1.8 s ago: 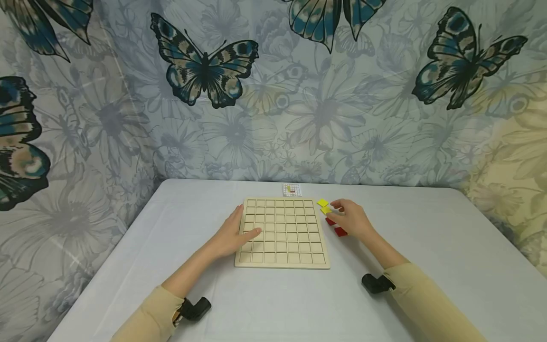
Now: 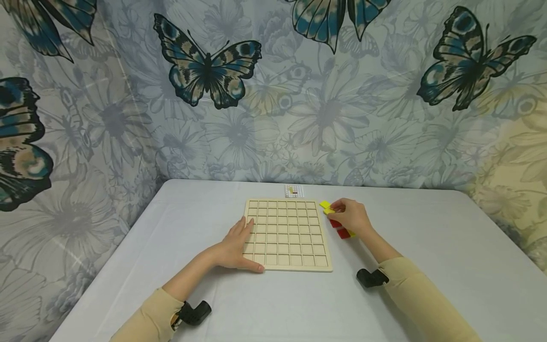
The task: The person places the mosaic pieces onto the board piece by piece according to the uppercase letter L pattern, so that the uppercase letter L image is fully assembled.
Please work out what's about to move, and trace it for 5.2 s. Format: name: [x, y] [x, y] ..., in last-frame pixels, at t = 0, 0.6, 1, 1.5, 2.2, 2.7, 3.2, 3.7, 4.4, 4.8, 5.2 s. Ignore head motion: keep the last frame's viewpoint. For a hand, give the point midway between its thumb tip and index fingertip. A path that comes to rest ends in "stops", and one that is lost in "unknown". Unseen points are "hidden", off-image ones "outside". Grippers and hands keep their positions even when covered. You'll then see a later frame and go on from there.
yellow square tile: [329, 211] [309, 208] [294, 207] [279, 208] [273, 211] stops
right hand: [338, 212] [318, 210] [302, 209] [287, 211] [282, 212] [281, 212] [280, 212] [283, 209] [308, 203] [323, 202] [333, 203]

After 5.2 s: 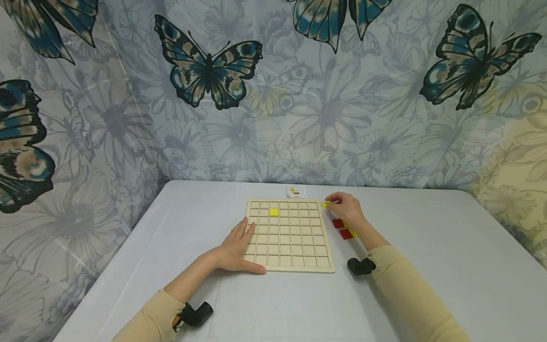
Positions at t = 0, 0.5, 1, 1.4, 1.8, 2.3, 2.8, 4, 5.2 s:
yellow square tile: [327, 204] [327, 204] [327, 204] [327, 204] [322, 206] [308, 209] [293, 215] [274, 221] [272, 220]
right hand: [335, 203] [335, 205] [336, 205] [337, 205] [331, 207] [316, 211] [301, 216] [282, 222] [282, 221]

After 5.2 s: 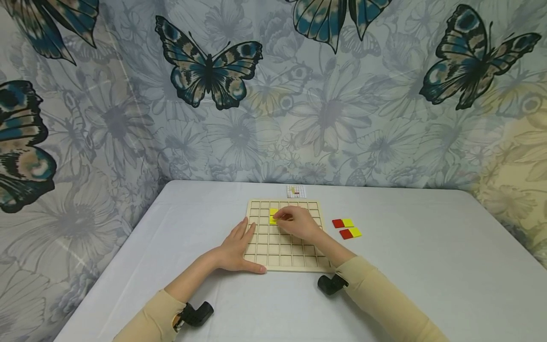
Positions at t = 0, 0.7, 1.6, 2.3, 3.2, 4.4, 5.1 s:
yellow square tile: [348, 223] [348, 223] hidden [347, 223] [347, 221] [346, 219] [326, 223]
right hand: [283, 221] [295, 224] [326, 220] [354, 221] [356, 222] [356, 221] [335, 225]

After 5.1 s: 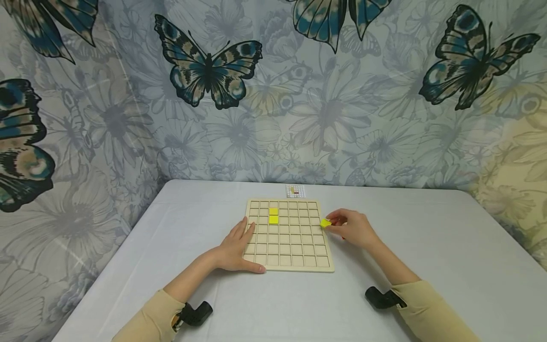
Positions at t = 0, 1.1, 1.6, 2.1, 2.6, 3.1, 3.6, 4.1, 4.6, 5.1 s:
yellow square tile: [326, 223] [285, 228] [276, 230] stops
right hand: [334, 224] [293, 229] [285, 232] [282, 231] [284, 231] [302, 229] [322, 227] [341, 227] [357, 232] [360, 235]

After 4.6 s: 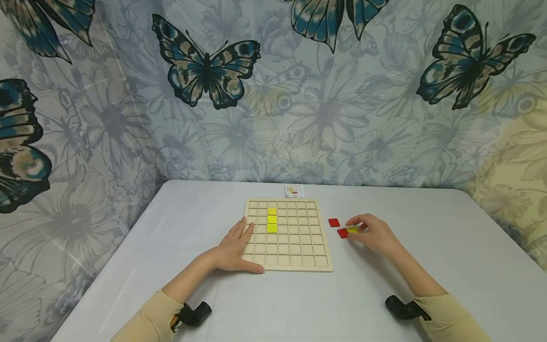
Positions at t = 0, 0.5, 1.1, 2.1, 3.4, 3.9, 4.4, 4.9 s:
yellow square tile: [352, 230] [352, 231] [355, 233] [351, 231] [318, 239] [305, 240] [289, 241] [279, 240]
right hand: [356, 232] [358, 235] [362, 235] [361, 233] [326, 241] [313, 242] [298, 243] [287, 242]

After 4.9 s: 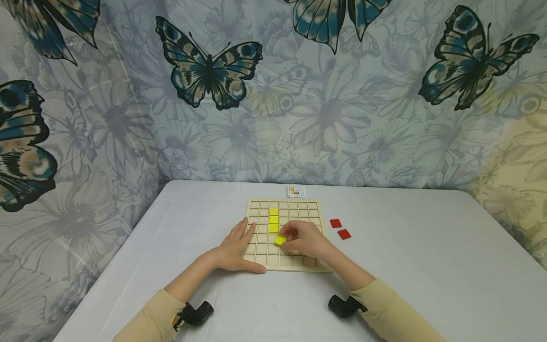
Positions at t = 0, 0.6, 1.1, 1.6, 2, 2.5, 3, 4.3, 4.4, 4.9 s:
red square tile: [335, 223] [335, 223] [335, 223] [335, 223] [335, 223] [335, 223] [334, 223] [328, 225] [325, 226] [309, 231]
right hand: [288, 242] [283, 241] [281, 240] [294, 234] [318, 225] [337, 222] [341, 224] [337, 227] [334, 227] [318, 233]

